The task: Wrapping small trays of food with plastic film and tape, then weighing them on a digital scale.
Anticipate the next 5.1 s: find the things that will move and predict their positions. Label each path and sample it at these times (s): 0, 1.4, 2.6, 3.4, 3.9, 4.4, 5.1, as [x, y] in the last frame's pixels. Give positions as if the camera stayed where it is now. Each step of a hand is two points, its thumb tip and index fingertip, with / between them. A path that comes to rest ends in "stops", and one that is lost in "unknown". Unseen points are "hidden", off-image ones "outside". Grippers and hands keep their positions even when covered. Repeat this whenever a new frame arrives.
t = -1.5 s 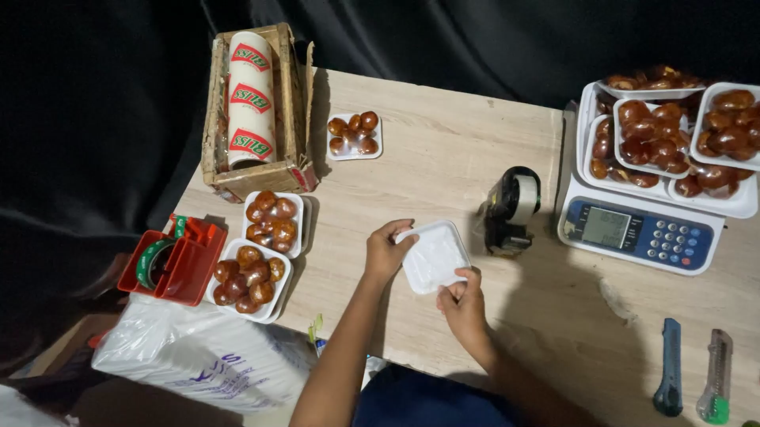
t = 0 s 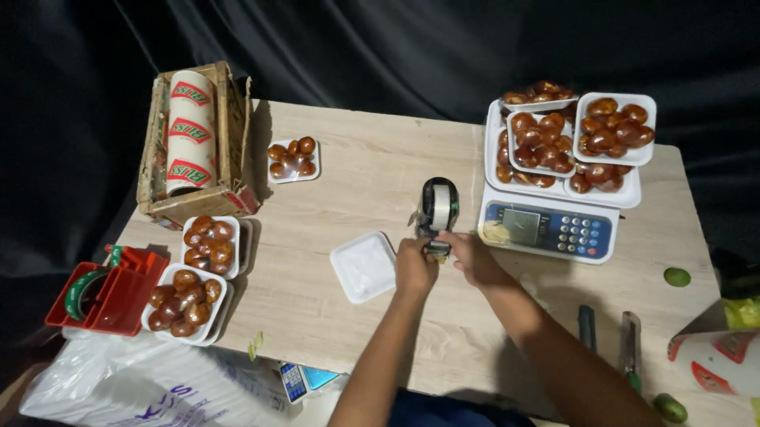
small wrapped white tray of brown fruit: [365, 267] [365, 267] [376, 265] [375, 263] [378, 266] [384, 285] [352, 142]
left hand: [430, 254]/[429, 240] [448, 248]/[453, 258] [374, 237]/[377, 234] [382, 225]/[376, 239] [386, 225]/[377, 241] [384, 282]/[390, 261] [363, 149]/[370, 131]
right hand: [439, 228]/[439, 232] [449, 303]/[447, 304] [396, 280]/[423, 258] [402, 276]/[399, 256] [390, 311]/[401, 269] [423, 303]/[416, 300] [421, 307]/[420, 293]

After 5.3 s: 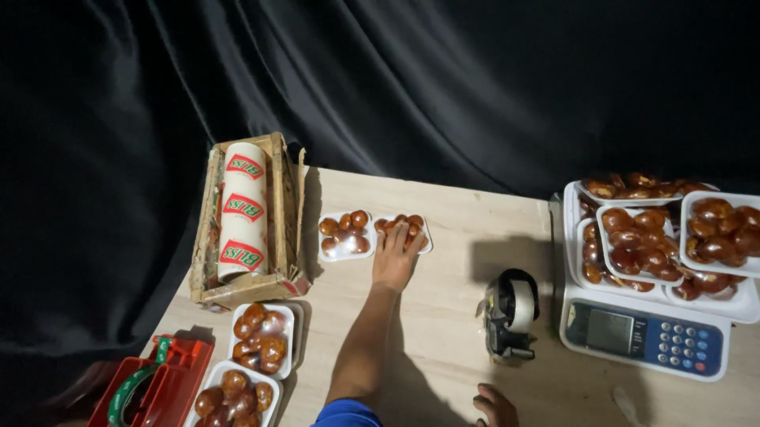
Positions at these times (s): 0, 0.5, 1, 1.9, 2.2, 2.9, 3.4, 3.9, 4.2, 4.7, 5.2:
wrapped white tray of brown fruit: [641, 189] [641, 189] [657, 193] [504, 259] [447, 349] [441, 364] stops
left hand: [410, 247]/[422, 232] [465, 256]/[479, 233] [651, 218]/[651, 165] [456, 246]/[453, 234] [409, 323]/[414, 330] [487, 343]/[479, 330] [495, 347]/[493, 330] [491, 346]/[507, 357] [502, 340]/[514, 366] [513, 356]/[512, 362] [458, 350]/[466, 347]
right hand: [476, 416]/[469, 393] [509, 395]/[500, 393] [670, 374]/[652, 374] [573, 384]/[563, 390] [516, 331]/[510, 326] [499, 326]/[502, 323] [512, 378]/[509, 379] [515, 396]/[512, 392] [515, 402]/[512, 401] [515, 400]/[513, 406] [470, 384]/[464, 373]

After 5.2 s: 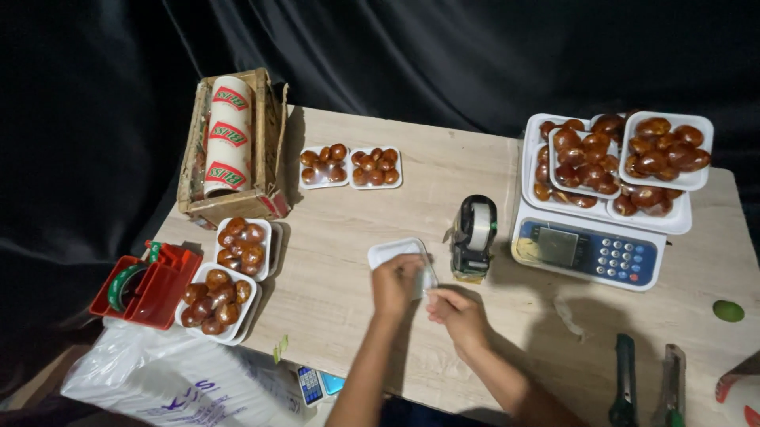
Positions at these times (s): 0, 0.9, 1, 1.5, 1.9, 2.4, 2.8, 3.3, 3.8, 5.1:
left hand: [419, 261]/[426, 259] [395, 253]/[396, 248] [394, 252]/[394, 243] [401, 242]/[397, 240] [388, 239]/[397, 238] [473, 275]/[471, 258] [473, 270]/[470, 261] [462, 268]/[461, 266] [481, 265]/[484, 282] [416, 245]/[420, 243]
right hand: [432, 297]/[429, 291] [405, 288]/[429, 274] [405, 287]/[431, 277] [398, 277]/[404, 256] [404, 345]/[404, 310] [493, 247]/[487, 252] [482, 256]/[483, 260] [479, 302]/[475, 308] [477, 307]/[472, 307] [427, 276]/[451, 270]

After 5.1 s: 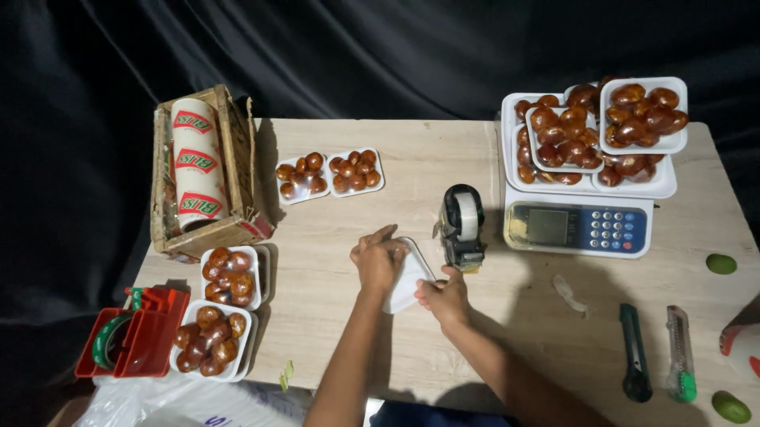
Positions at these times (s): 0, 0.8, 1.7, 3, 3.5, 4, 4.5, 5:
wrapped white tray of brown fruit: [404, 275] [400, 278] [381, 265] [298, 211] stops
wrapped white tray of brown fruit: [644, 115] [644, 115] [644, 115] [644, 115] [624, 116] [580, 103] [387, 267] [391, 274]
left hand: [404, 251]/[407, 248] [404, 241]/[400, 242] [392, 262]/[391, 238] [399, 212]/[399, 202] [675, 198]/[692, 160] unknown
right hand: [419, 281]/[443, 269] [403, 282]/[410, 254] [427, 324]/[426, 308] [663, 160]/[659, 162] [652, 115]/[642, 129] [619, 118]/[610, 113] [418, 269]/[400, 255] [500, 246]/[492, 239]

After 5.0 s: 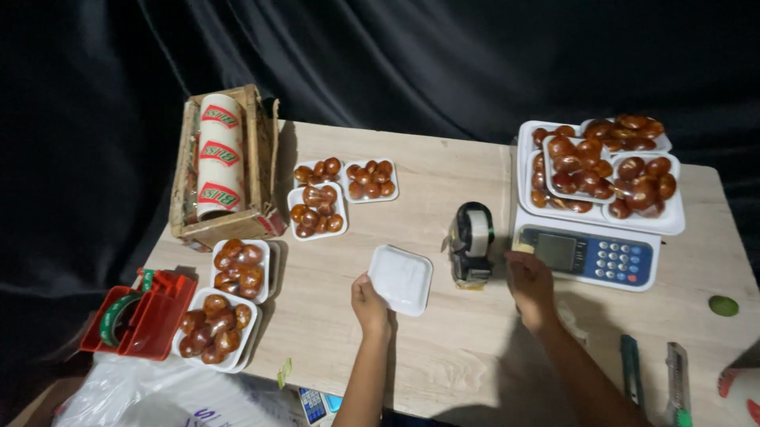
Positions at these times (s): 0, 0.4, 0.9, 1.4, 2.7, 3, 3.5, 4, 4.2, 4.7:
left hand: [361, 277]/[368, 272] [373, 291]/[367, 287] [469, 281]/[467, 268] [464, 282]/[460, 276] [409, 273]/[409, 271] [408, 270]/[407, 263] [399, 249]/[401, 252] [404, 246]/[400, 252] [389, 248]/[390, 250] [468, 281]/[469, 270]
right hand: [512, 263]/[504, 255] [475, 252]/[480, 260] [478, 255]/[479, 255] [480, 320]/[476, 319] [412, 306]/[441, 282] [413, 301]/[442, 282] [423, 306]/[435, 285] [403, 362]/[407, 317] [465, 330]/[466, 305] [469, 255]/[471, 257]

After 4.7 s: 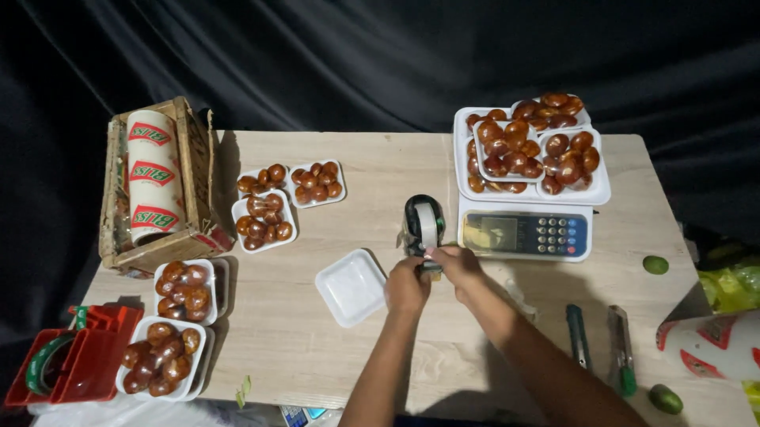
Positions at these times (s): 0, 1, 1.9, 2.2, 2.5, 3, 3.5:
left hand: [425, 272]/[425, 261] [426, 269]/[434, 275] [412, 282]/[415, 274] [351, 289]/[352, 282] [338, 279]/[338, 273] [338, 273]/[335, 260] [343, 259]/[345, 261]
right hand: [422, 246]/[426, 248] [442, 313]/[438, 312] [424, 317]/[421, 296] [375, 317]/[395, 285] [364, 310]/[392, 276] [362, 311]/[394, 277] [336, 317]/[339, 281]

